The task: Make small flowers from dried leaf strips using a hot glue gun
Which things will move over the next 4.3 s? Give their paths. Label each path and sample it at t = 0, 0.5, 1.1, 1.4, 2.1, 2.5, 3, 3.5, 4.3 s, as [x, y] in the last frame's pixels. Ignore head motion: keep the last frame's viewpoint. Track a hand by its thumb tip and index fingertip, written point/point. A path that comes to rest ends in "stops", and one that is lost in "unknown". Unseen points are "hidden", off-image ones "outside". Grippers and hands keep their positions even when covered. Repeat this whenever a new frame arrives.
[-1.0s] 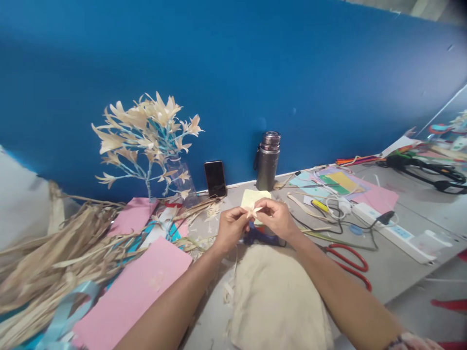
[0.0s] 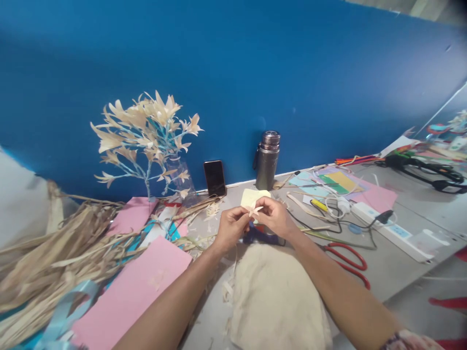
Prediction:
right hand: [251, 214]/[254, 210] [253, 214]/[254, 212] [253, 215]/[254, 212] [252, 215]/[255, 213] [252, 215]/[254, 212] [251, 215]/[254, 210] [251, 215]/[255, 213] [252, 218]/[252, 212] [257, 203]/[259, 212]

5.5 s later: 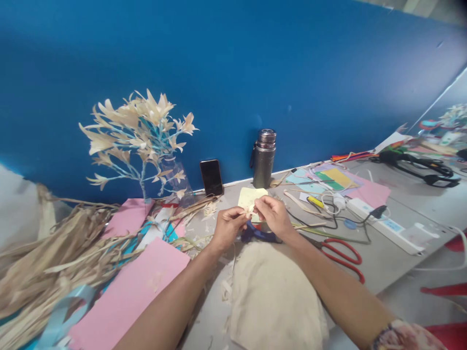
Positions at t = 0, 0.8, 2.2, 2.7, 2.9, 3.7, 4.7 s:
small dried leaf flower: [250, 211] [250, 205] [271, 188] [207, 225] [199, 226] [186, 251] [190, 247]
left hand: [252, 215]/[248, 224] [239, 205]/[239, 207] outside [161, 313]/[163, 318] [138, 277]/[143, 282] [176, 255]/[179, 264] [185, 258]/[185, 255]
right hand: [255, 200]/[256, 212] [255, 203]/[255, 210] [278, 188]/[283, 196] [219, 226]/[219, 236] [209, 228]/[209, 237] [197, 248]/[199, 261] [196, 243]/[204, 260]

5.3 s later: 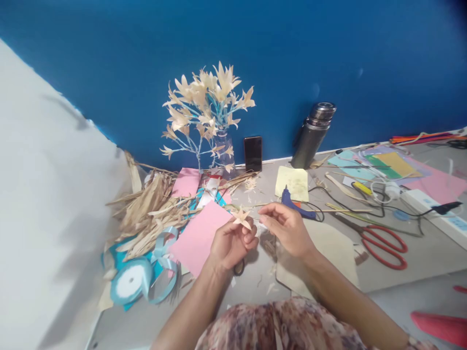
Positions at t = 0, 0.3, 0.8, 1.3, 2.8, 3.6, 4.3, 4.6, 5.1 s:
small dried leaf flower: [242, 217] [247, 220] [252, 217] [234, 207] [238, 210] [235, 215] [237, 216] [235, 216] [244, 220]
left hand: [244, 224]/[243, 228] [249, 226]/[249, 229] [258, 223]/[253, 222] [236, 211]/[232, 216] [246, 215]/[242, 220] [238, 220]/[232, 224] [245, 221]/[238, 226] [244, 221]/[240, 225] [243, 225]/[243, 230]
right hand: [260, 216]/[259, 215] [258, 218]/[254, 211] [258, 213]/[258, 214] [278, 181]/[277, 185] [250, 215]/[251, 213] [253, 222]/[252, 220] [245, 221]/[252, 226] [249, 217]/[257, 224] [252, 216]/[258, 222]

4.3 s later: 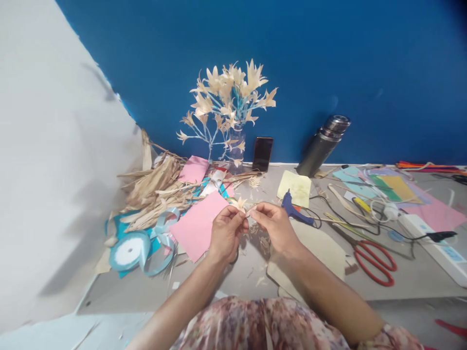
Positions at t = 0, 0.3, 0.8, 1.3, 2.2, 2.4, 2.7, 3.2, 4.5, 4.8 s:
small dried leaf flower: [241, 206] [239, 206] [246, 212] [246, 213] [253, 222] [254, 222] [254, 221] [258, 221] [257, 234] [255, 229]
left hand: [248, 212]/[240, 216] [247, 212]/[242, 215] [245, 216]/[244, 221] [248, 217]/[245, 219] [251, 221]/[249, 226] [252, 222]/[251, 227] [253, 221]/[251, 227] [255, 222]/[255, 218] [256, 229]/[254, 226] [255, 226]/[251, 224]
right hand: [249, 212]/[253, 218] [253, 208]/[258, 217] [256, 208]/[259, 215] [255, 211]/[258, 219] [261, 206]/[261, 209] [259, 206]/[260, 208] [261, 204]/[261, 207] [261, 209]/[260, 210] [262, 222]/[257, 225] [263, 216]/[258, 216]

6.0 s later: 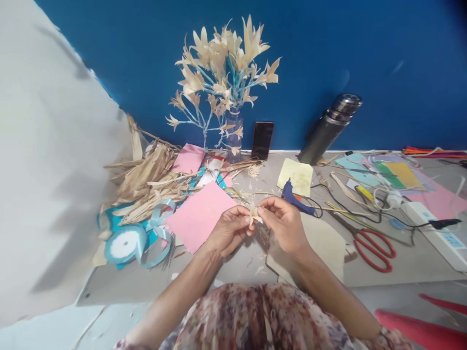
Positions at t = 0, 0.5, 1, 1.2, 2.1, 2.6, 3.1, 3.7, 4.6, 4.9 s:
small dried leaf flower: [254, 215] [253, 216] [246, 212] [246, 211] [247, 220] [249, 207] [256, 217] [253, 214] [240, 209] [236, 208]
left hand: [253, 219]/[249, 218] [254, 223]/[250, 221] [249, 221]/[245, 220] [250, 219]/[246, 219] [253, 221]/[247, 225] [247, 209]/[241, 210] [256, 221]/[251, 222] [254, 219]/[246, 219] [244, 218]/[237, 212] [240, 216]/[234, 211]
right hand: [257, 210]/[259, 210] [261, 209]/[258, 208] [256, 208]/[255, 211] [252, 208]/[253, 212] [267, 201]/[257, 211] [262, 202]/[259, 209] [263, 205]/[257, 211] [267, 198]/[267, 199] [261, 166]/[260, 173] [262, 166]/[262, 169]

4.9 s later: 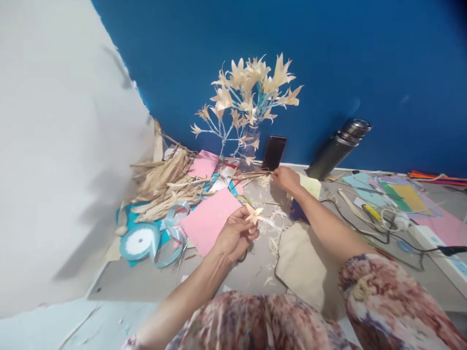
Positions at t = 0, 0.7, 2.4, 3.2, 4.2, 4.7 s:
small dried leaf flower: [254, 214] [253, 209] [264, 224] [249, 210] [249, 205] [249, 209]
right hand: [274, 177]/[273, 179] [318, 166]/[315, 183] [267, 218]/[267, 225] [263, 220]/[263, 224] [329, 193]/[327, 193] unknown

